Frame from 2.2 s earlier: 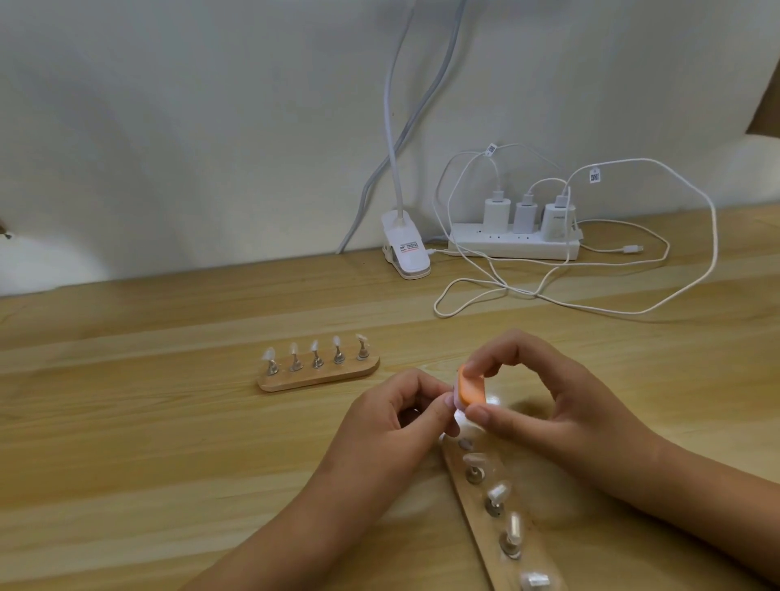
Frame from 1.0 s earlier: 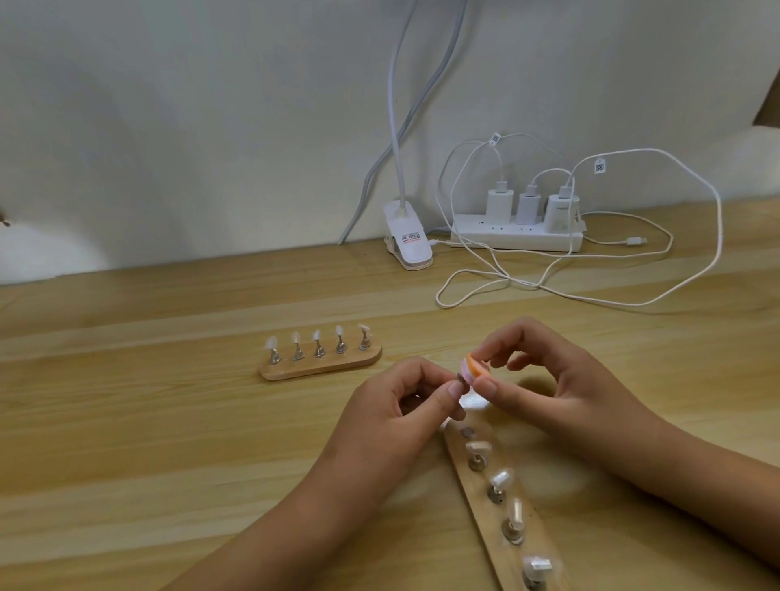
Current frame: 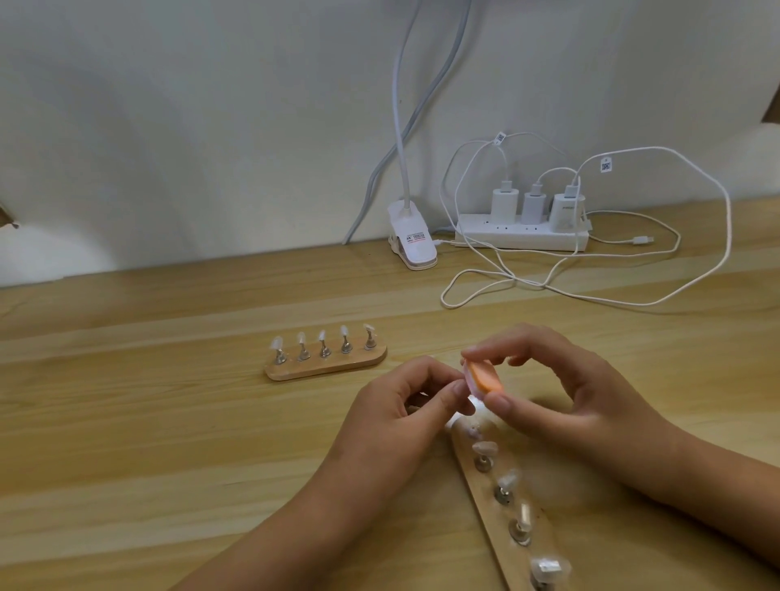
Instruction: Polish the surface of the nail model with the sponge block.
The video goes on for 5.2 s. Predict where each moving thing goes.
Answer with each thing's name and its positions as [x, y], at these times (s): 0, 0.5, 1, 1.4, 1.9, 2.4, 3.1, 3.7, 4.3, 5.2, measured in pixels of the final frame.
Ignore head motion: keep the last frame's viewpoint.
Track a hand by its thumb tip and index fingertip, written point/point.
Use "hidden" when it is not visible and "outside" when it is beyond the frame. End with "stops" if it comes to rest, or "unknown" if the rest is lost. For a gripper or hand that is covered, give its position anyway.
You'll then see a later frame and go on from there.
orange and pink sponge block: [481, 378] [484, 375] [495, 348] [486, 358] [502, 337] [515, 329] [494, 350] [490, 372] [491, 359] [488, 361]
left hand: [471, 385]/[482, 392] [464, 382]/[476, 393] [461, 373]/[472, 382] [462, 376]/[472, 387] [469, 367]/[479, 369] [475, 387]/[469, 376] [473, 377]/[473, 381] [463, 393]/[466, 402] [464, 388]/[465, 401] [468, 394]/[467, 402]
right hand: [486, 401]/[467, 359] [485, 398]/[475, 354] [495, 371]/[488, 338] [480, 381]/[473, 346] [509, 332]/[478, 304] [536, 300]/[485, 324] [482, 383]/[483, 317] [483, 401]/[475, 344] [478, 398]/[468, 323] [479, 403]/[471, 332]

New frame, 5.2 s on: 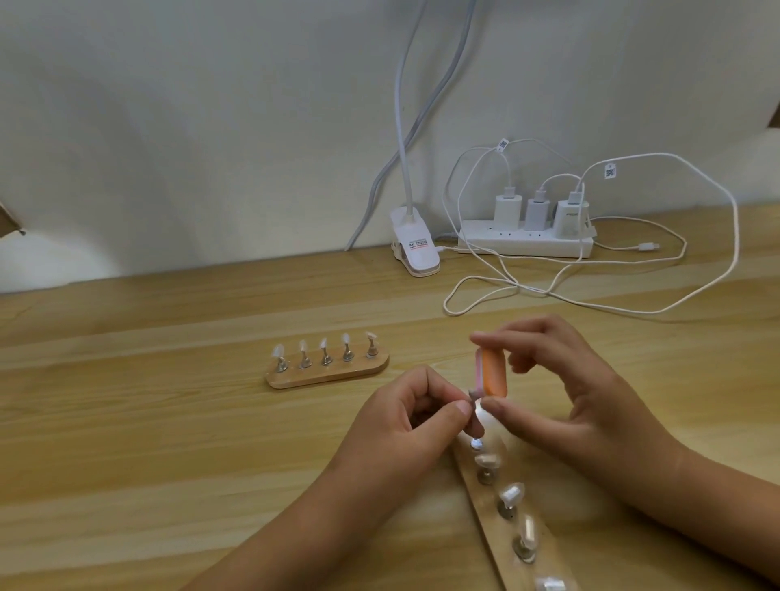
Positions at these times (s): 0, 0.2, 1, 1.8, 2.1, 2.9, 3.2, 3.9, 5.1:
orange and pink sponge block: [490, 372] [485, 393] [508, 339] [506, 382] [480, 391] [496, 364] [489, 401] [508, 359] [504, 402]
nail model on metal stand: [473, 397] [473, 395] [472, 386] [463, 377] [460, 377] [475, 390] [475, 392] [474, 396] [479, 401]
left hand: [470, 405]/[469, 413] [464, 404]/[468, 416] [463, 394]/[466, 402] [456, 385]/[465, 388] [455, 384]/[461, 391] [484, 400]/[483, 409] [474, 407]/[485, 416] stops
right hand: [481, 414]/[473, 342] [480, 423]/[462, 357] [510, 353]/[499, 331] [505, 375]/[492, 339] [506, 375]/[490, 373] [495, 401]/[499, 327] [489, 436]/[490, 362] [510, 398]/[517, 336] [496, 372]/[514, 372]

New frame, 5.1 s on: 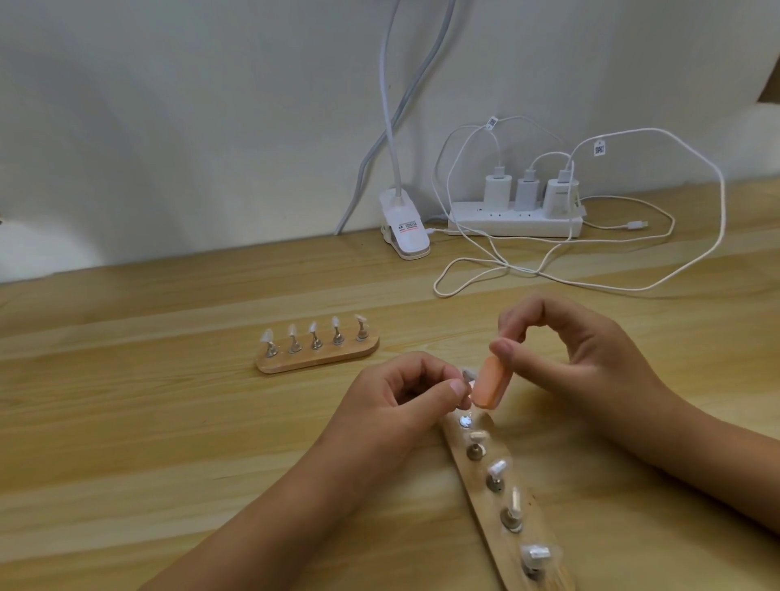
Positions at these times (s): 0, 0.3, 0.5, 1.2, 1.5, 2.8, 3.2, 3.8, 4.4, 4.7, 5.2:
orange and pink sponge block: [492, 379] [492, 393] [486, 390] [480, 380] [497, 333] [504, 329] [482, 361] [478, 355] [476, 352] [471, 373] [470, 385]
nail model on metal stand: [468, 379] [457, 365] [451, 362] [450, 359] [450, 357] [459, 366] [467, 383] [466, 379] hidden hidden hidden
left hand: [464, 387]/[472, 393] [456, 369]/[460, 385] [449, 366]/[456, 377] [452, 363]/[455, 373] [448, 364]/[461, 373] [456, 374]/[461, 384] [465, 384]/[471, 389] [462, 380]/[470, 388] stops
right hand: [485, 350]/[503, 350] [498, 347]/[493, 342] [472, 424]/[474, 382] [492, 385]/[471, 367] [493, 347]/[488, 326] [509, 367]/[495, 300] [491, 394]/[471, 331] [488, 385]/[466, 326] [480, 388]/[465, 319] [477, 399]/[460, 337] [476, 407]/[455, 345]

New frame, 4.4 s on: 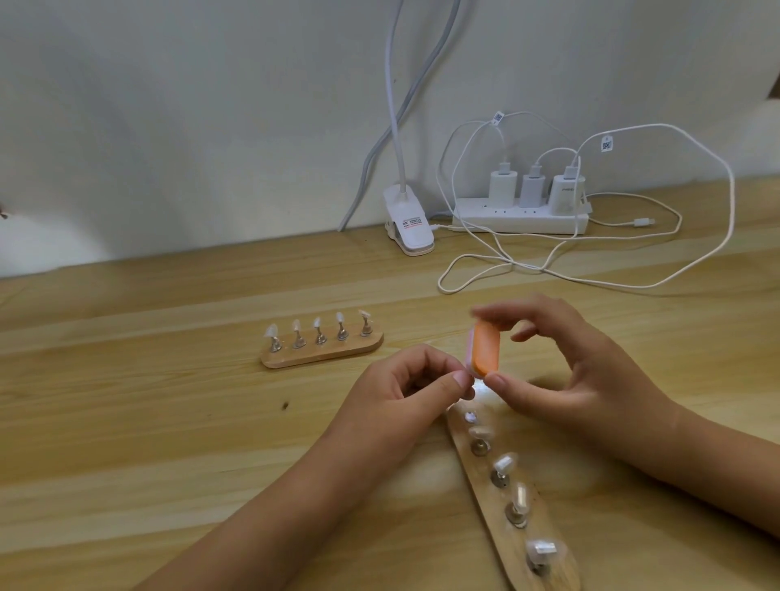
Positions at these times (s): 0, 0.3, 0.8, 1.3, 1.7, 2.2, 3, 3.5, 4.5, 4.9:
orange and pink sponge block: [483, 347] [478, 368] [476, 380] [475, 382] [484, 360] [482, 356] [497, 327] [480, 360] [501, 312] [503, 310]
nail model on metal stand: hidden hidden hidden hidden [464, 367] [462, 363] [460, 357] [459, 361] [489, 408] [478, 404]
left hand: [467, 376]/[473, 383] [466, 375]/[474, 383] [465, 375]/[473, 385] [462, 373]/[472, 385] [460, 370]/[469, 382] [456, 367]/[467, 379] [453, 364]/[466, 372] [456, 365]/[468, 376] [486, 407]/[503, 408] [455, 389]/[464, 393]
right hand: [485, 384]/[471, 314] [482, 395]/[466, 332] [481, 403]/[461, 341] [480, 401]/[456, 338] [486, 389]/[466, 324] [486, 384]/[466, 318] [495, 362]/[483, 295] [491, 386]/[463, 327] [515, 332]/[488, 292] [510, 325]/[487, 289]

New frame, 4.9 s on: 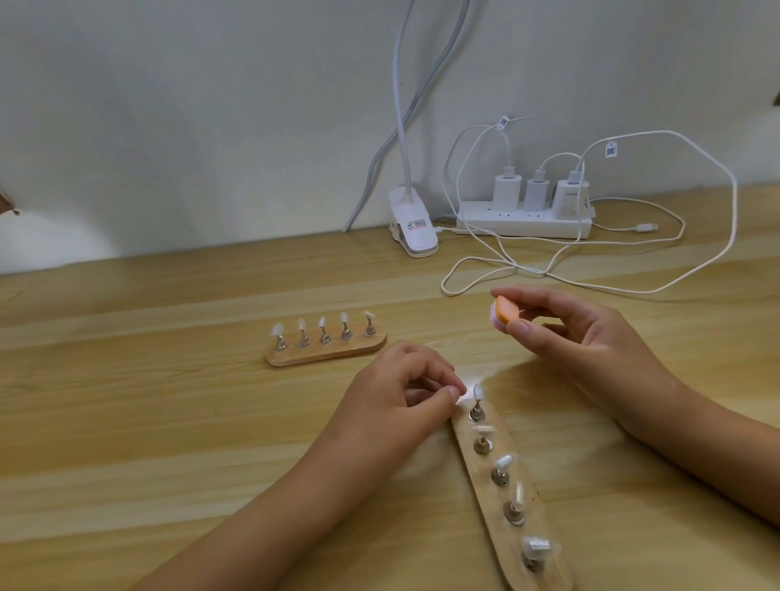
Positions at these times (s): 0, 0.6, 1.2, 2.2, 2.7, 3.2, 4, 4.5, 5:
orange and pink sponge block: [505, 313] [514, 314] [504, 324] [482, 374] [483, 385] [480, 390] [488, 365] [493, 354] [499, 335]
nail model on metal stand: [483, 439] [483, 431] [456, 368] hidden hidden hidden [471, 377] [485, 378] [468, 360]
left hand: [457, 390]/[465, 394] [494, 446]/[487, 437] [490, 386]/[470, 366] [470, 381]/[484, 373] [478, 385]/[488, 377] [471, 377]/[487, 372] [474, 382]/[493, 378] [480, 386]/[493, 382] [468, 374]/[479, 363]
right hand: [512, 328]/[490, 292] [529, 309]/[490, 302] [547, 326]/[473, 322] [484, 403]/[458, 335] [482, 408]/[462, 347] [481, 411]/[457, 348] [493, 386]/[465, 338] [495, 376]/[469, 337] [521, 341]/[474, 325]

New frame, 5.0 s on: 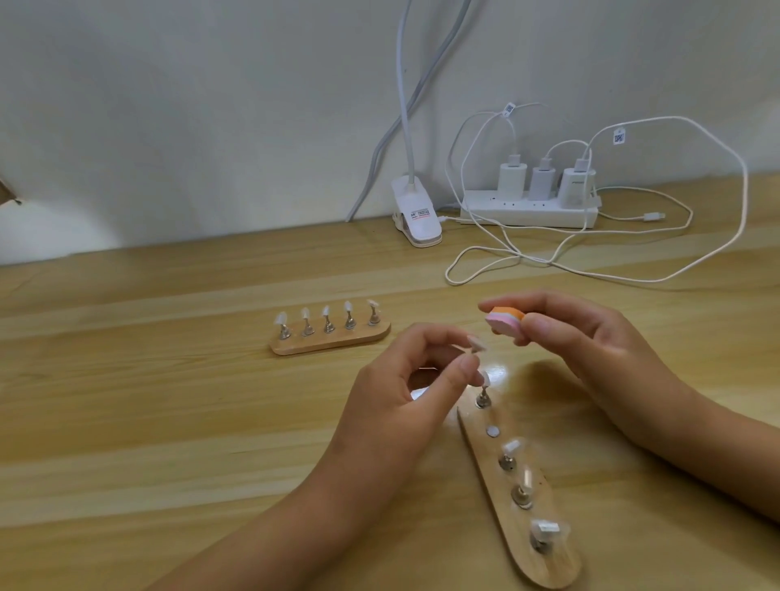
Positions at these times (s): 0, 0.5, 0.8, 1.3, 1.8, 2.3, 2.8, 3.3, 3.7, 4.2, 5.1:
orange and pink sponge block: [506, 322] [499, 346] [498, 351] [501, 349] [503, 352] [513, 339] [513, 339] [510, 360] [527, 404] [523, 383] [507, 323]
nail model on metal stand: [474, 347] [479, 354] [493, 366] [492, 365] [497, 368] [493, 367] [491, 365] [480, 356] [462, 341] [454, 336] [475, 348]
left hand: [474, 361]/[485, 350] [482, 368]/[480, 359] [489, 377]/[492, 373] [492, 377]/[493, 371] [491, 378]/[495, 372] [488, 377]/[493, 373] [488, 375]/[491, 370] [479, 370]/[476, 365] [465, 354]/[463, 352] [462, 352]/[462, 345] [480, 355]/[481, 356]
right hand: [528, 327]/[480, 312] [518, 355]/[490, 337] [502, 359]/[495, 345] [503, 361]/[486, 341] [500, 360]/[485, 342] [516, 349]/[490, 326] [511, 348]/[486, 326] [497, 343]/[488, 352] [515, 307]/[521, 335] [515, 407]/[503, 379] [512, 359]/[501, 284]

